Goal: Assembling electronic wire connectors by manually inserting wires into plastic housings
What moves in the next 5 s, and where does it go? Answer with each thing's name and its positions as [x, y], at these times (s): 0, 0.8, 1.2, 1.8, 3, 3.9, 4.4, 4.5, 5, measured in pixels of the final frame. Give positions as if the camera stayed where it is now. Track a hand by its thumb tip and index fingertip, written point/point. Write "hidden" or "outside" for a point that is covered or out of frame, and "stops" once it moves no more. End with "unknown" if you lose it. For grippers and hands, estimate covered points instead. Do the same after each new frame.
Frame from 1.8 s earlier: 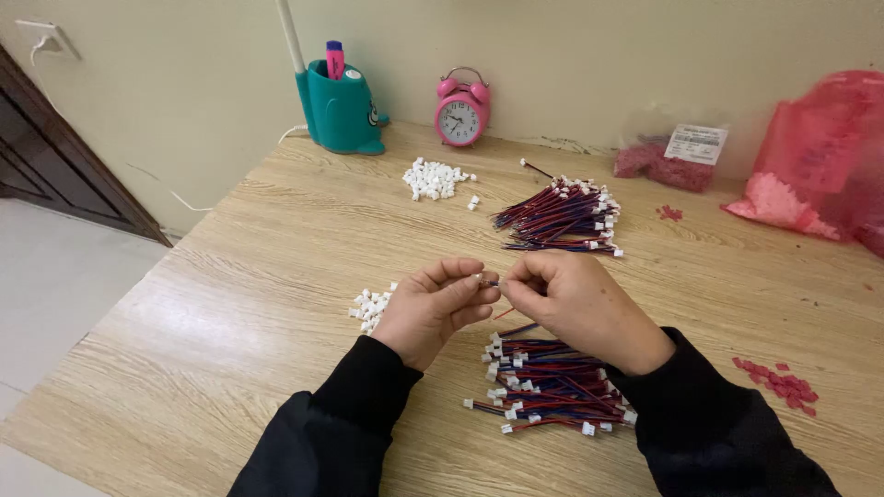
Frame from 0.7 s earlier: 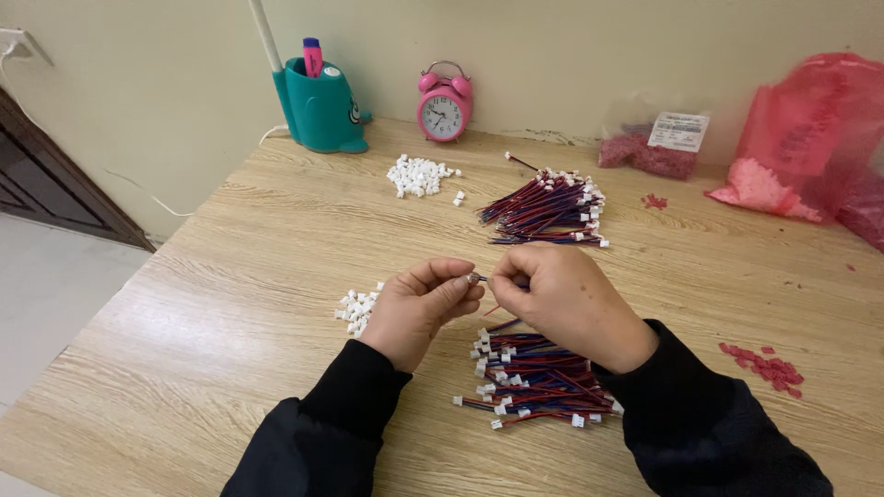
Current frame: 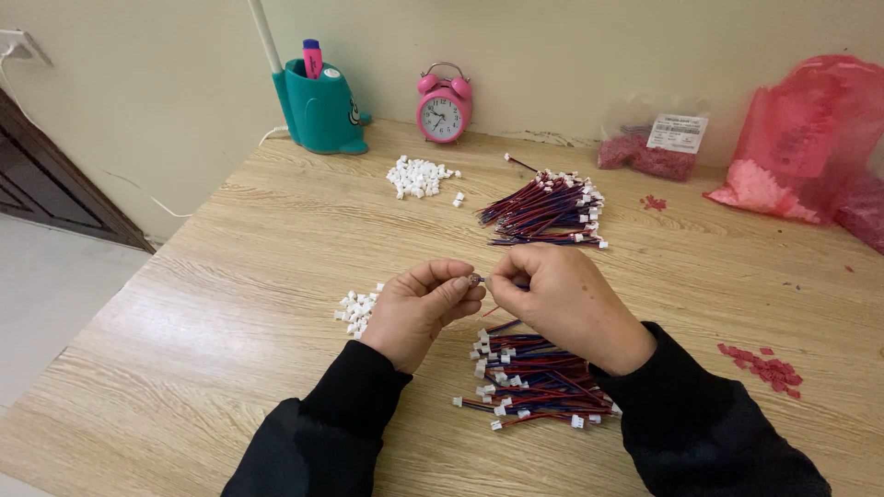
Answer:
red and blue wire cable: [497, 290] [497, 291] [496, 293] [490, 289] [485, 280] stops
right hand: [494, 284]/[499, 292] [492, 280]/[499, 294] [490, 280]/[498, 291] [485, 286]/[487, 295] [482, 279]/[472, 273] [476, 272]/[483, 274] stops

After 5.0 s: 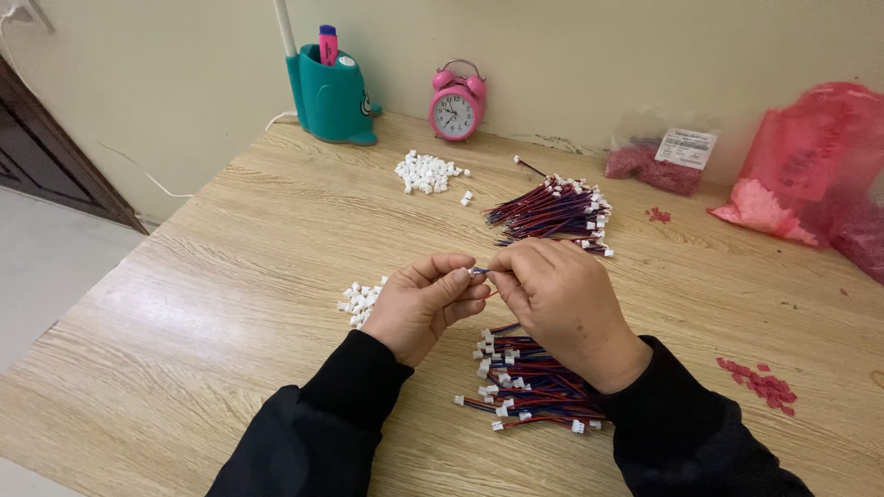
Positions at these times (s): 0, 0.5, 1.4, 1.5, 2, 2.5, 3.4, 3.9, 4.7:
right hand: [490, 271]/[499, 273] [490, 271]/[500, 277] [486, 281]/[495, 280] [484, 283]/[490, 278] [498, 283]/[497, 286] [496, 282]/[495, 291] [480, 283]/[484, 286] [491, 273]/[501, 281] [490, 273]/[499, 283]

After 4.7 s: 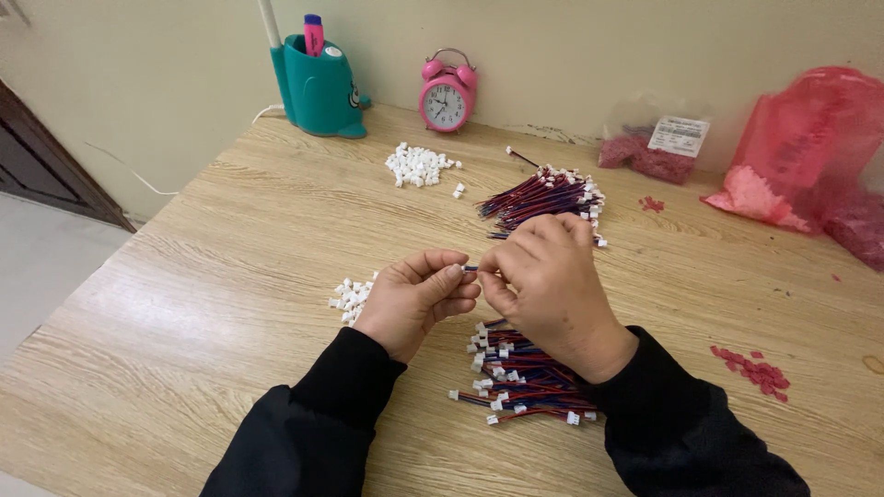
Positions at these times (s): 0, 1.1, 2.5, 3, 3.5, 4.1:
red and blue wire cable: hidden hidden [473, 258] [462, 289] [496, 247] [480, 280]
left hand: [458, 269]/[465, 261] [532, 373]/[539, 329] [463, 260]/[472, 253] [484, 284]/[488, 274] [448, 263]/[454, 268] [469, 279]/[474, 284]
right hand: [482, 266]/[491, 276] [594, 244]/[589, 219] [490, 262]/[488, 228] [493, 281]/[485, 267] [556, 230]/[561, 222] [486, 279]/[489, 285]

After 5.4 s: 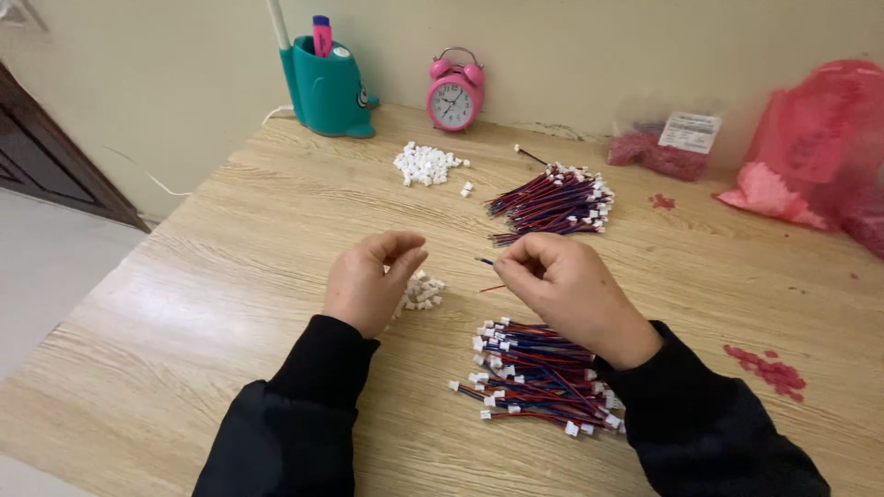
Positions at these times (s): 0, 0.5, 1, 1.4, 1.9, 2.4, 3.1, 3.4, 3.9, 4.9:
red and blue wire cable: [497, 271] [495, 275] [494, 279] [495, 281] [494, 281] [495, 282] [493, 291] [489, 290] [482, 276] [488, 274]
small white connector housing: hidden hidden hidden [462, 267] [468, 272] [473, 274] [474, 284] [474, 283] [467, 272] [470, 275]
left hand: [421, 254]/[421, 243] [444, 295]/[442, 284] [457, 261]/[466, 249] [460, 274]/[468, 253] [461, 274]/[468, 262] [468, 279]/[471, 263] [472, 287]/[472, 262] [473, 286]/[469, 258] [464, 274]/[465, 256] [463, 277]/[474, 269]
right hand: [500, 271]/[499, 275] [498, 272]/[498, 279] [498, 278]/[497, 285] [496, 279]/[501, 285] [499, 276]/[503, 283] [502, 275]/[509, 282] [494, 287]/[501, 292] [492, 284]/[499, 289] [483, 272]/[480, 276] [495, 276]/[512, 283]

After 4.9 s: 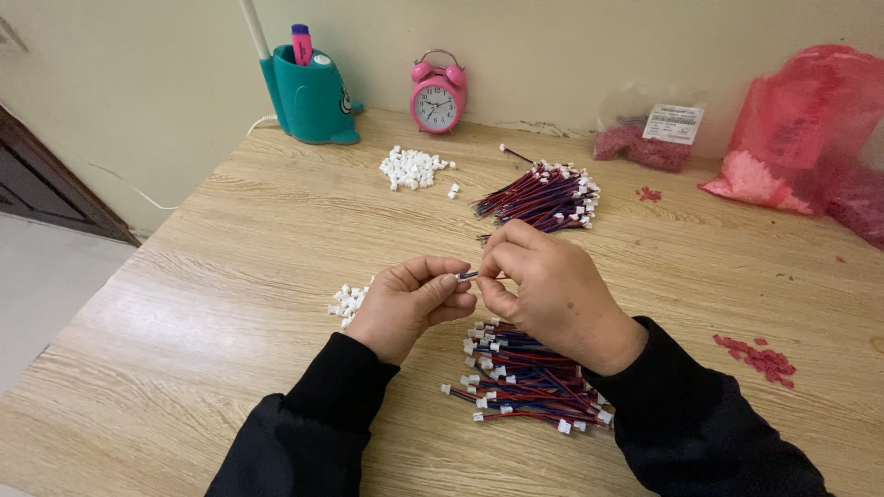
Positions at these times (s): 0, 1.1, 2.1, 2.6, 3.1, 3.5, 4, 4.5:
red and blue wire cable: [475, 276] [507, 282] [536, 318] stops
small white connector housing: [459, 277] [476, 286] hidden hidden hidden hidden hidden hidden
red and blue wire cable: hidden hidden hidden [509, 234] [506, 237] [468, 244] [457, 276] [486, 238]
red and blue wire cable: hidden hidden hidden hidden [512, 257] [525, 241] stops
left hand: [451, 279]/[462, 271] [471, 291]/[478, 279] [490, 310]/[498, 305] [487, 307]/[497, 303] [487, 305]/[494, 294] [465, 265]/[448, 221] [474, 272]/[477, 267] [443, 262]/[448, 264]
right hand: [481, 278]/[498, 284] [516, 261]/[504, 251] [537, 222]/[550, 215] [548, 220]/[539, 218] [532, 228]/[529, 223] [501, 236]/[493, 220] [480, 263]/[471, 243] [537, 206]/[535, 209]

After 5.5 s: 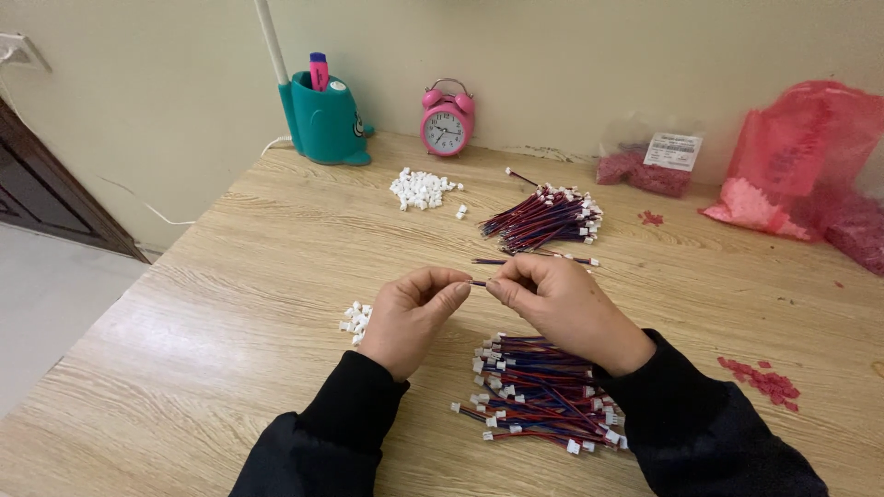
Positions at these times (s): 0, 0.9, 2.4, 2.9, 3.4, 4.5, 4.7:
red and blue wire cable: [479, 283] [473, 278] [477, 303] [478, 303] [483, 297] stops
left hand: [468, 287]/[468, 279] [460, 276]/[465, 281] [434, 314]/[431, 307] [432, 318]/[431, 312] [455, 288]/[455, 272] stops
right hand: [496, 282]/[494, 291] [488, 274]/[483, 279] [481, 297]/[479, 305] [480, 298]/[480, 309] [488, 292]/[485, 302] [491, 290]/[491, 302] [492, 289]/[493, 302]

